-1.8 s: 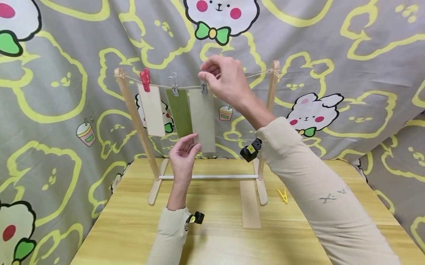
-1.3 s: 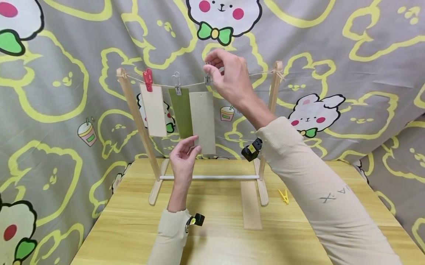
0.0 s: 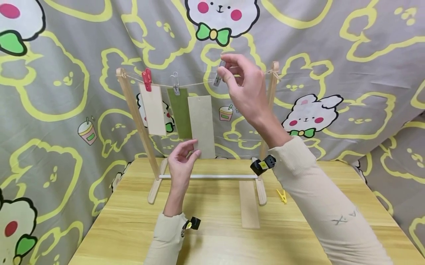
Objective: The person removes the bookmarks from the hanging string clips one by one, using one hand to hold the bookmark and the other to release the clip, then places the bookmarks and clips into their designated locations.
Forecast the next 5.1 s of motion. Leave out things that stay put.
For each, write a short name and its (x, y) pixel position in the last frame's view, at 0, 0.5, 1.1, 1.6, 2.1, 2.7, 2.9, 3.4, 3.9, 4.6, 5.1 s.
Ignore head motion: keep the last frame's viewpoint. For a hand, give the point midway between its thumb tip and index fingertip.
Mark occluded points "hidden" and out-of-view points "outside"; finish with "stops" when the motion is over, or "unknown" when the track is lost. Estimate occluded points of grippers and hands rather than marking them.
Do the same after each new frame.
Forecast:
gray paper bookmark: (201, 127) (204, 130) (207, 134) (208, 135) (210, 138) (212, 144) (212, 146) (211, 150) (214, 154) (216, 158) (217, 162)
gray clothespin: (218, 77) (224, 89) (232, 103) (235, 110) (241, 118) (247, 129) (249, 133) (252, 141) (258, 149) (264, 155) (269, 159)
left hand: (198, 147) (200, 150) (202, 153) (204, 154) (205, 157) (207, 163) (207, 165) (207, 169) (208, 173) (210, 177) (212, 178)
right hand: (219, 63) (225, 76) (234, 91) (238, 101) (244, 111) (250, 123) (252, 127) (255, 137) (260, 146) (268, 152) (274, 156)

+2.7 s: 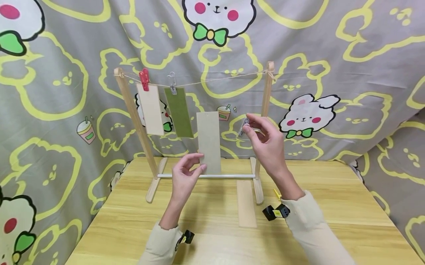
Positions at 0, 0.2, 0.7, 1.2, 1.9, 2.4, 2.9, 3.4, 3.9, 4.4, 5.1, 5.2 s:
gray paper bookmark: (209, 143) (208, 145) (208, 149) (211, 153) (212, 157) (214, 161) (215, 164) (215, 169) (217, 172) (220, 177) (223, 187) (223, 188)
gray clothespin: (243, 128) (245, 132) (248, 141) (253, 148) (260, 154) (266, 158) (268, 159) (274, 161) (279, 161) (281, 163) (281, 167) (281, 168)
left hand: (204, 162) (204, 164) (204, 168) (205, 172) (207, 175) (209, 177) (211, 179) (210, 181) (213, 183) (215, 188) (218, 195) (219, 196)
right hand: (245, 123) (248, 127) (250, 137) (256, 145) (264, 151) (270, 156) (273, 156) (278, 158) (282, 158) (285, 159) (284, 162) (284, 163)

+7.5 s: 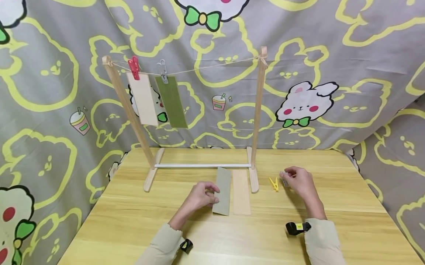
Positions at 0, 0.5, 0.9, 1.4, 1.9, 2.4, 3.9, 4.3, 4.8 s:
left hand: (219, 198) (220, 200) (220, 200) (222, 200) (222, 197) (219, 188) (208, 171) (204, 167) (200, 164)
right hand: (285, 174) (286, 179) (286, 181) (286, 181) (287, 180) (287, 178) (281, 163) (280, 160) (276, 157)

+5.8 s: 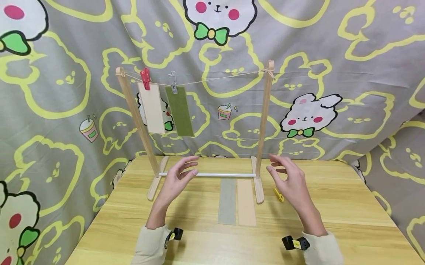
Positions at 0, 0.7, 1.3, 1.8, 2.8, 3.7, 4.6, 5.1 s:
left hand: (197, 165) (186, 158) (179, 153) (174, 150) (167, 135) (165, 129) (170, 124) (174, 126)
right hand: (270, 163) (256, 154) (245, 143) (237, 136) (215, 120) (198, 105) (184, 89) (181, 85)

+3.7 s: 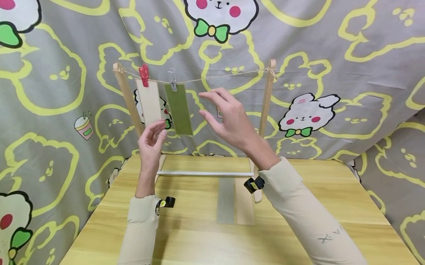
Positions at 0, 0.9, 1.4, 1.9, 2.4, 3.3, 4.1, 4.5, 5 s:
green paper bookmark: (179, 110) (179, 110) (179, 112) (176, 115) (175, 114) (174, 115) stops
metal hook clip: (173, 84) (173, 84) (173, 84) (173, 84) (173, 84) (173, 84) (174, 81) (174, 76) (174, 67)
left hand: (163, 127) (169, 122) (173, 124) (174, 127) (172, 127) (170, 128) stops
right hand: (199, 103) (185, 87) (181, 83) (180, 79) (174, 72) (169, 69) (168, 64) (168, 58) (170, 49)

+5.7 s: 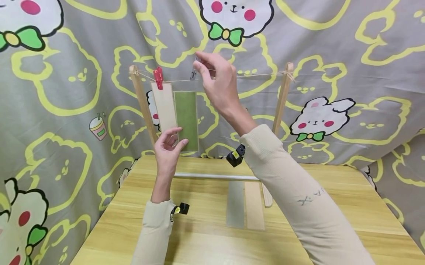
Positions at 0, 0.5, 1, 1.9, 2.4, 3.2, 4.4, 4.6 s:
green paper bookmark: (186, 121) (188, 124) (192, 129) (194, 137) (200, 143) (203, 149) (210, 154) (212, 156)
metal hook clip: (193, 74) (204, 87) (213, 102) (229, 113) (237, 122) (250, 137) (273, 158) (275, 160)
left hand: (184, 135) (185, 137) (187, 143) (189, 152) (195, 157) (199, 164) (205, 169) (207, 170)
right hand: (193, 57) (203, 71) (211, 87) (227, 103) (237, 115) (252, 131) (280, 156) (282, 158)

